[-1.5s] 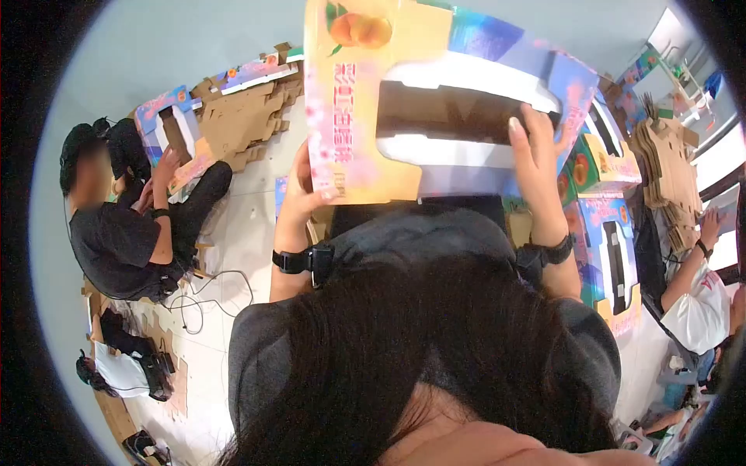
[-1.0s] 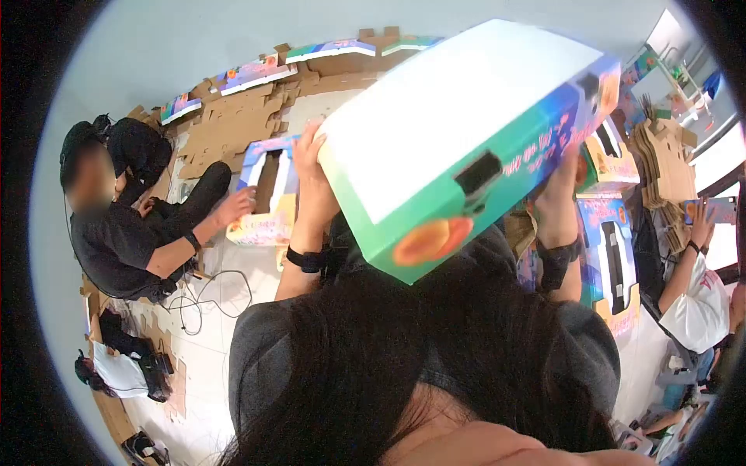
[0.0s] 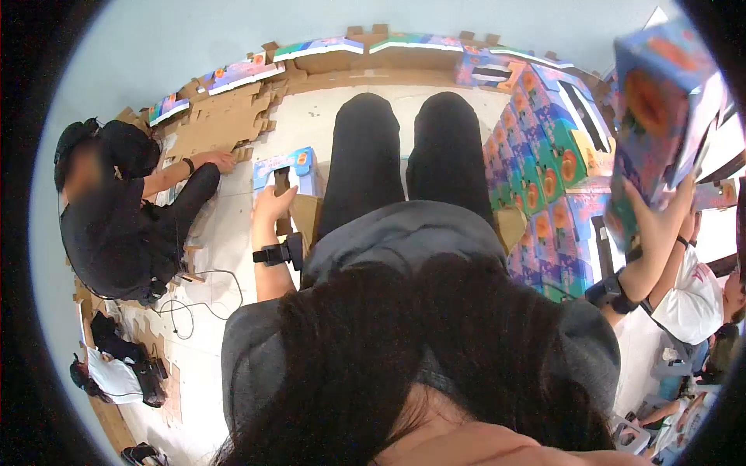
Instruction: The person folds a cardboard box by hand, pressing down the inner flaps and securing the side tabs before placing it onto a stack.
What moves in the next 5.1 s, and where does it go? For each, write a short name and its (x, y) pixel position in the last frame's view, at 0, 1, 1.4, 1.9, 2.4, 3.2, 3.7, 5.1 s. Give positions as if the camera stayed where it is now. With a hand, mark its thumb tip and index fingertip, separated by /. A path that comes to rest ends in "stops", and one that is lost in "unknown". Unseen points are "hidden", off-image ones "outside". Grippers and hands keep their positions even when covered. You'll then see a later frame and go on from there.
colorful peach cardboard box: (667, 128) (616, 250) (612, 234) (608, 238) (633, 259) stops
colorful peach cardboard box: (283, 186) (278, 201) (279, 193) (283, 218) (260, 163) (449, 109) (442, 112) (431, 106)
left hand: (295, 186)/(272, 184) (299, 239)/(291, 229) (306, 234)/(290, 218) (300, 252)/(291, 254) (268, 193)/(248, 198) (378, 197)/(372, 141) (387, 174)/(378, 133) (422, 147)/(408, 129)
right hand: (635, 182)/(686, 159) (596, 276)/(623, 249) (599, 259)/(630, 227) (615, 234)/(631, 239) (585, 171)/(595, 158) (521, 176)/(533, 157) (456, 160)/(472, 136) (485, 161)/(495, 148)

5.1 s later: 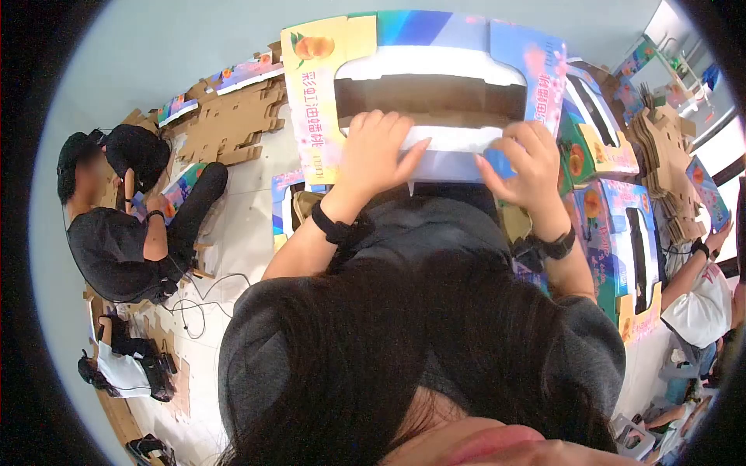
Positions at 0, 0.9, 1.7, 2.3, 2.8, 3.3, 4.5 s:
colorful peach cardboard box: (427, 103) (513, 92) (612, 86) (608, 107) (611, 114) stops
colorful peach cardboard box: (291, 207) (291, 207) (291, 207) (291, 207) (291, 207) (300, 213) (259, 102)
left hand: (422, 144)/(408, 126) (460, 242)/(474, 242) (298, 126)/(289, 112) (285, 211)/(279, 211) (314, 237)/(302, 229) (330, 247)/(308, 231) (252, 137)/(247, 154)
right hand: (485, 157)/(495, 143) (593, 8)/outside (580, 78)/(590, 49) (577, 87)/(590, 67) (495, 157)/(502, 162) (503, 172)/(511, 175) (497, 90)/(504, 96)

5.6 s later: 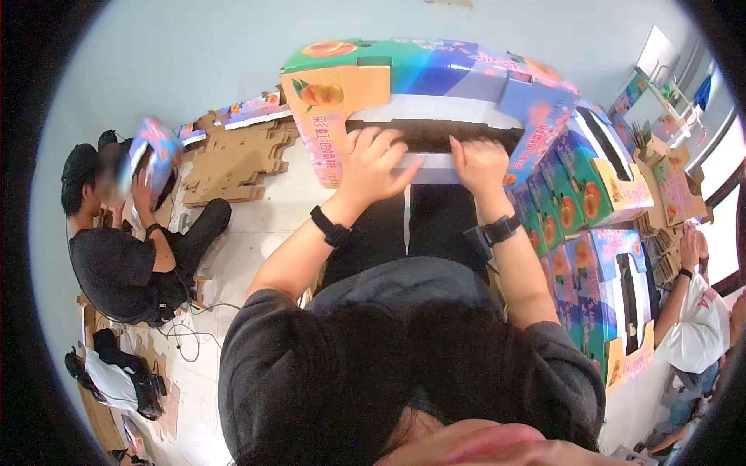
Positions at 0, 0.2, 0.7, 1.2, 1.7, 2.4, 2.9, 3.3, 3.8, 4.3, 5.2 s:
colorful peach cardboard box: (429, 122) (430, 124) (426, 125) (423, 127) (421, 132) (400, 146) (393, 147) (406, 135) (400, 135) (409, 137) (416, 120)
left hand: (416, 162)/(402, 150) (419, 154)/(399, 156) (414, 152)/(396, 156) (399, 148)/(414, 139) (338, 112)/(373, 87) (307, 133)/(339, 96) (298, 145)/(332, 99) (315, 113)/(358, 98) (406, 191)/(408, 170) (419, 168)/(405, 170) (425, 137)/(408, 142)
right hand: (449, 139)/(465, 156) (449, 147)/(465, 159) (523, 130)/(474, 120) (541, 125)/(510, 91) (526, 128)/(492, 92) (509, 124)/(475, 95) (502, 131)/(472, 97) (505, 123)/(472, 92) (512, 116)/(475, 88) (520, 95)/(493, 79) (438, 141)/(443, 131)

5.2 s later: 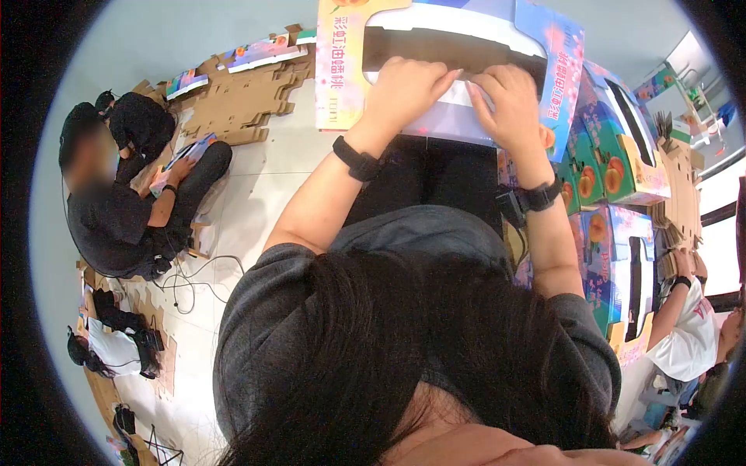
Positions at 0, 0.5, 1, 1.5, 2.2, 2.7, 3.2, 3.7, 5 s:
colorful peach cardboard box: (449, 58) (455, 62) (452, 66) (460, 62) (458, 72) (456, 71) (454, 80) (455, 78) (511, 116)
left hand: (458, 78)/(437, 82) (444, 72)/(445, 66) (433, 85)/(433, 74) (436, 92)/(439, 76) (446, 113)/(443, 81) (447, 122)/(442, 85) (446, 130)/(440, 92) (436, 124)/(433, 82) (362, 146)/(328, 111)
right hand: (472, 84)/(478, 74) (469, 83)/(485, 98) (464, 85)/(481, 100) (464, 89)/(482, 105) (460, 100)/(481, 113) (462, 114)/(475, 109) (478, 120)/(482, 106) (454, 128)/(475, 117) (542, 176)/(535, 123)

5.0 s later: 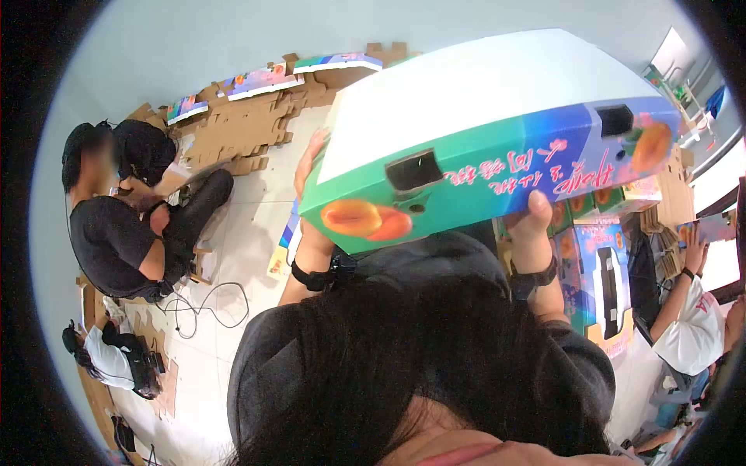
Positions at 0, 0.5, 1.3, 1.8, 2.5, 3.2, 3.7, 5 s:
colorful peach cardboard box: (490, 140) (582, 147) (702, 308) (633, 329) (626, 289) stops
colorful peach cardboard box: (287, 239) (287, 239) (287, 239) (287, 239) (287, 239) (287, 239) (287, 239) (308, 197)
left hand: (359, 174)/(327, 142) (342, 176)/(298, 134) (329, 168)/(310, 142) (334, 174)/(329, 156) (342, 182)/(344, 173) (334, 188)/(330, 167) (263, 228)/(250, 227) (326, 261)/(308, 249)
right hand: (525, 193)/(518, 144) (604, 211)/(620, 178) (680, 307)/(708, 329) (613, 337)/(635, 321) (603, 301)/(628, 271) (545, 262)/(543, 227) (449, 246)/(477, 246) (460, 172)/(468, 169)

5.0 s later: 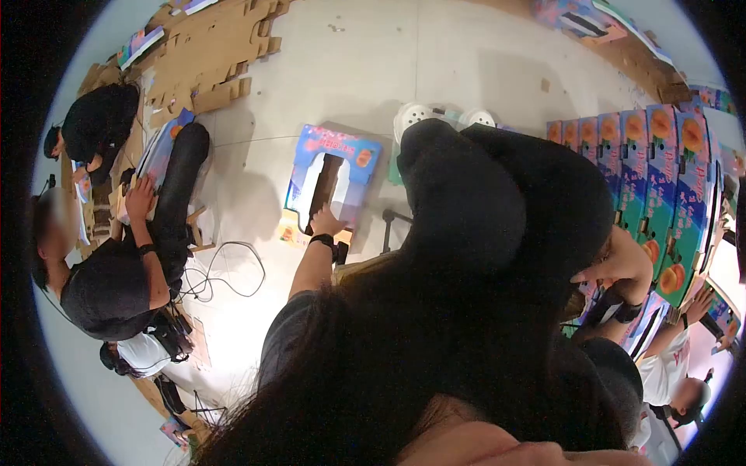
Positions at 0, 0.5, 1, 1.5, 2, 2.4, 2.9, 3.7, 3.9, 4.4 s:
colorful peach cardboard box: (326, 189) (324, 190) (306, 197) outside (631, 425) (638, 304) (629, 316) (606, 380) (610, 378) (618, 314)
left hand: (350, 224)/(325, 205) (352, 216)/(325, 207) (330, 201)/(293, 196) (317, 206)/(249, 214) (534, 378)/(568, 413) (564, 332)/(575, 323) (563, 392)/(577, 381) outside/(530, 442) outside/(525, 456) outside/(577, 455)
right hand: (578, 280)/(582, 250) (579, 280)/(589, 261) (570, 292)/(590, 292) (574, 294)/(590, 295) (600, 421)/(622, 429) (605, 326)/(615, 313) (607, 297)/(623, 276) (592, 387)/(596, 360) (607, 398)/(604, 364) (678, 373)/(699, 344)

